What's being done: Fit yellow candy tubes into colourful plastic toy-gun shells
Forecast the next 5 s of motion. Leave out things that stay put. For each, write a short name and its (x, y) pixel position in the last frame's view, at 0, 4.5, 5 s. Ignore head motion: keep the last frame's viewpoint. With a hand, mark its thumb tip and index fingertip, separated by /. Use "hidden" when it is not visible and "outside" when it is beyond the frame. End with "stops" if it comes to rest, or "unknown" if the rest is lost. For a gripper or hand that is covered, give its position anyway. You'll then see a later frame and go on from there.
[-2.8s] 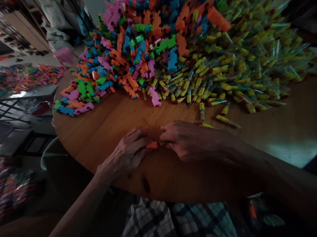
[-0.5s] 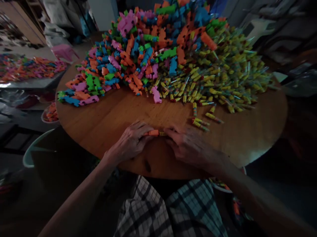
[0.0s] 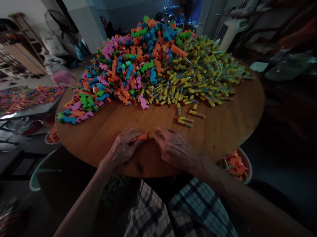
right hand: (162, 145)/(154, 138) (221, 159)/(229, 156) (225, 213)/(227, 214)

